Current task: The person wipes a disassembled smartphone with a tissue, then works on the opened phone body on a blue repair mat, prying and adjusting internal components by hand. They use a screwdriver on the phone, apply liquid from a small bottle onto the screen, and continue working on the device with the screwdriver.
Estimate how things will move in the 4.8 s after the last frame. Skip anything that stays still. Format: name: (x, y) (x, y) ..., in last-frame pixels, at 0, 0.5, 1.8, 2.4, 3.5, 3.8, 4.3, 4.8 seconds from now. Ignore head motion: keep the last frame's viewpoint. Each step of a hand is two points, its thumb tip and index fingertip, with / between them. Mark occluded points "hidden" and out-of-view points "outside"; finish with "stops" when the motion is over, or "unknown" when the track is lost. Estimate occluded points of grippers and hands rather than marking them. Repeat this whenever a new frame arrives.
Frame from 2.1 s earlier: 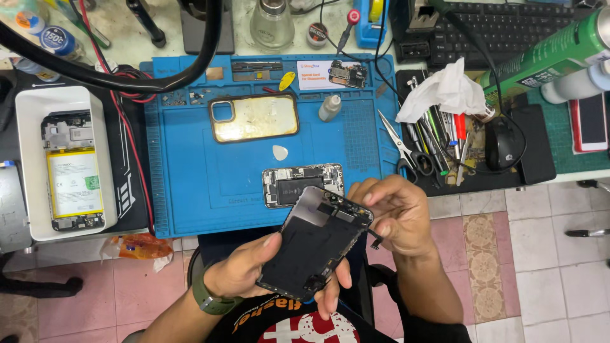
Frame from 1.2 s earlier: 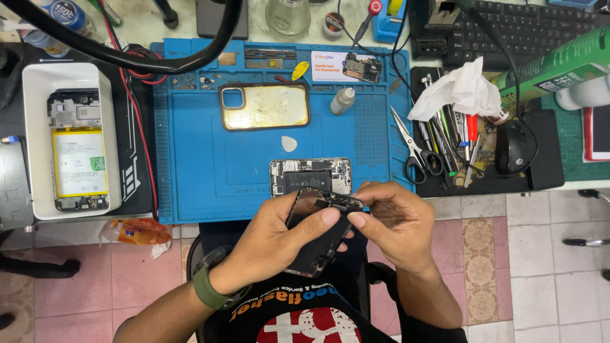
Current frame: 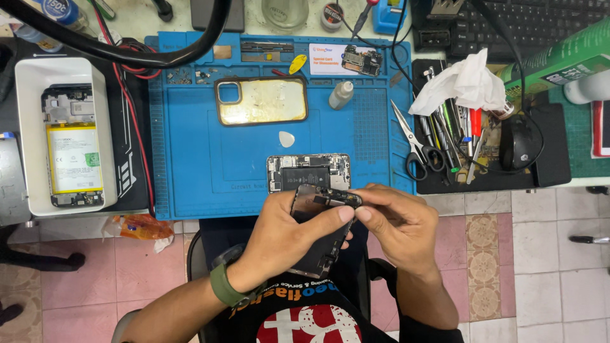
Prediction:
black phone screen assembly: (319, 230) (323, 221) (323, 128) (311, 97) (274, 59) (276, 69) (286, 63) (281, 63)
left hand: (347, 211)/(351, 207) (347, 199)/(353, 196) (316, 153)/(317, 102) (297, 105)/(309, 90) (262, 77)/(269, 65) (264, 83)/(271, 66) (268, 74)/(273, 58) (268, 73)/(270, 56)
right hand: (359, 211)/(356, 193) (363, 198)/(359, 182) (407, 150)/(406, 140) (351, 136)/(352, 124) (312, 118)/(311, 102) (312, 121)/(311, 105) (300, 131)/(299, 115) (290, 128)/(289, 111)

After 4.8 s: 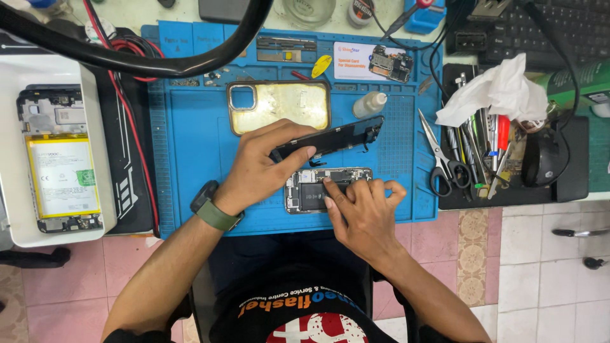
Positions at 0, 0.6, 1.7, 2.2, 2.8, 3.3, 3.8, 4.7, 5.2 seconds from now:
black phone screen assembly: (328, 140) (337, 166) (337, 155) (341, 155) (347, 145) (339, 138) (339, 130) (342, 122) (343, 121)
left hand: (311, 152)/(315, 131) (315, 174)/(325, 159) (313, 161)/(324, 148) (313, 164)/(326, 150) (315, 158)/(325, 142) (309, 156)/(312, 144) (307, 154)/(309, 140) (312, 146)/(312, 132) (314, 140)/(314, 129)
right hand: (329, 200)/(327, 181) (365, 205)/(368, 199) (330, 179)/(332, 170) (332, 175)/(336, 172) (324, 181)/(326, 170) (318, 180)/(319, 166) (319, 175)/(320, 161) (322, 169)/(322, 155) (323, 169)/(323, 154)

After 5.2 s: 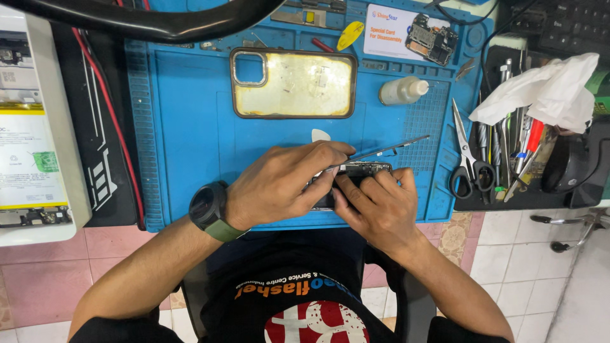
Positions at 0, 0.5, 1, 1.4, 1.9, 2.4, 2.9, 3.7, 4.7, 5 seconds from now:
black phone screen assembly: (370, 154) (369, 151) (365, 149) (361, 140) (360, 145) (381, 167) (389, 182) (391, 186) (389, 177) (387, 177)
left hand: (334, 171)/(336, 161) (329, 169)/(335, 158) (325, 169)/(332, 156) (320, 163)/(326, 148) (320, 160)/(332, 143) (330, 186)/(379, 156) (327, 200)/(382, 172) (335, 195)/(373, 180) (340, 191)/(357, 177) (338, 191)/(354, 177)
right hand: (336, 191)/(338, 177) (329, 192)/(335, 175) (323, 194)/(333, 177) (321, 190)/(328, 171) (331, 182)/(330, 164) (352, 200)/(349, 177) (370, 210)/(360, 191) (383, 211)/(364, 195) (376, 214)/(354, 194) (375, 212)/(354, 193)

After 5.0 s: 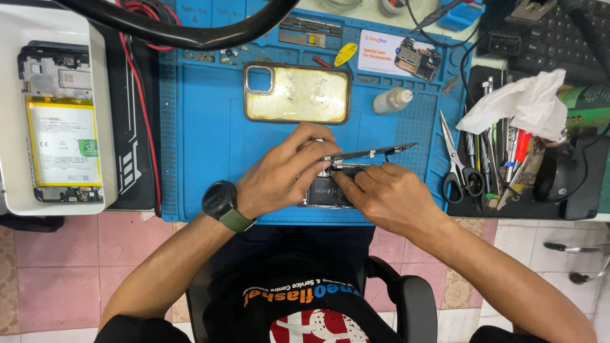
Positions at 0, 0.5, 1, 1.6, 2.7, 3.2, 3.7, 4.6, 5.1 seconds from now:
black phone screen assembly: (361, 154) (358, 149) (360, 145) (360, 148) (358, 145) (357, 143) (355, 141) (347, 161) (343, 160)
left hand: (324, 166)/(335, 153) (321, 162)/(330, 148) (321, 159)/(331, 147) (319, 166)/(324, 154) (317, 166)/(321, 157) (315, 165)/(318, 155) (310, 164)/(317, 151) (306, 171)/(316, 160) (304, 170)/(313, 157)
right hand: (358, 192)/(340, 175) (352, 191)/(336, 171) (334, 180)/(339, 168) (335, 191)/(332, 179) (337, 183)/(330, 170) (336, 181)/(327, 168) (341, 183)/(333, 169) (334, 189)/(334, 172) (327, 188)/(326, 171)

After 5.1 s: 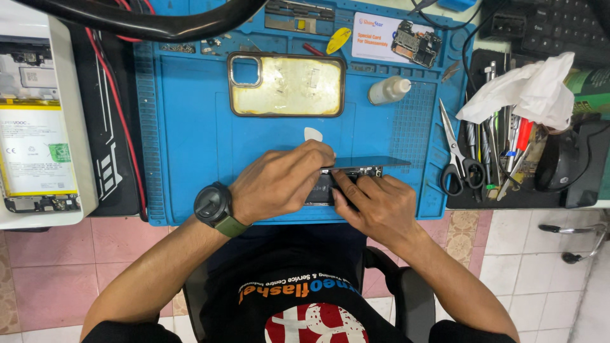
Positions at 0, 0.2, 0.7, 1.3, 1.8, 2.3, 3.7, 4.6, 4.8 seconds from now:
black phone screen assembly: (356, 163) (353, 160) (347, 161) (346, 169) (354, 164) (350, 160) (359, 149) (352, 148) (353, 152)
left hand: (314, 174)/(324, 161) (312, 171)/(319, 161) (308, 170)/(314, 161) (312, 176)/(315, 164) (318, 168)/(321, 162) (313, 168)/(320, 160) (324, 155)/(333, 141) (319, 153)/(328, 142) (319, 157)/(328, 145)
right hand: (336, 190)/(335, 172) (331, 189)/(330, 170) (330, 191)/(327, 169) (335, 198)/(329, 180) (353, 197)/(350, 183) (367, 184)/(370, 166) (358, 177)/(366, 160) (401, 212)/(406, 205) (436, 215)/(439, 227)

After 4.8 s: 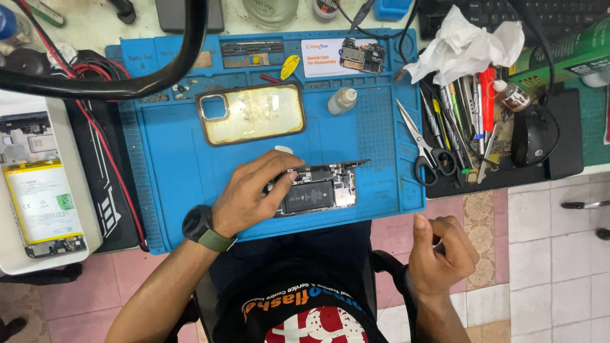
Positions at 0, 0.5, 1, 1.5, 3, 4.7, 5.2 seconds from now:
black phone screen assembly: (321, 167) (325, 168) (320, 174) (303, 190) (290, 202) stops
left hand: (293, 176)/(299, 165) (292, 188)/(299, 178) (275, 199)/(280, 186) (266, 218)/(273, 200) (244, 191)/(271, 159) (136, 260)/(135, 254) (127, 226)/(72, 156)
right hand: (419, 213)/(424, 224) (357, 134)/(358, 125) (321, 78)/(353, 72) (457, 114)/(462, 109) (478, 174)/(481, 173) unknown

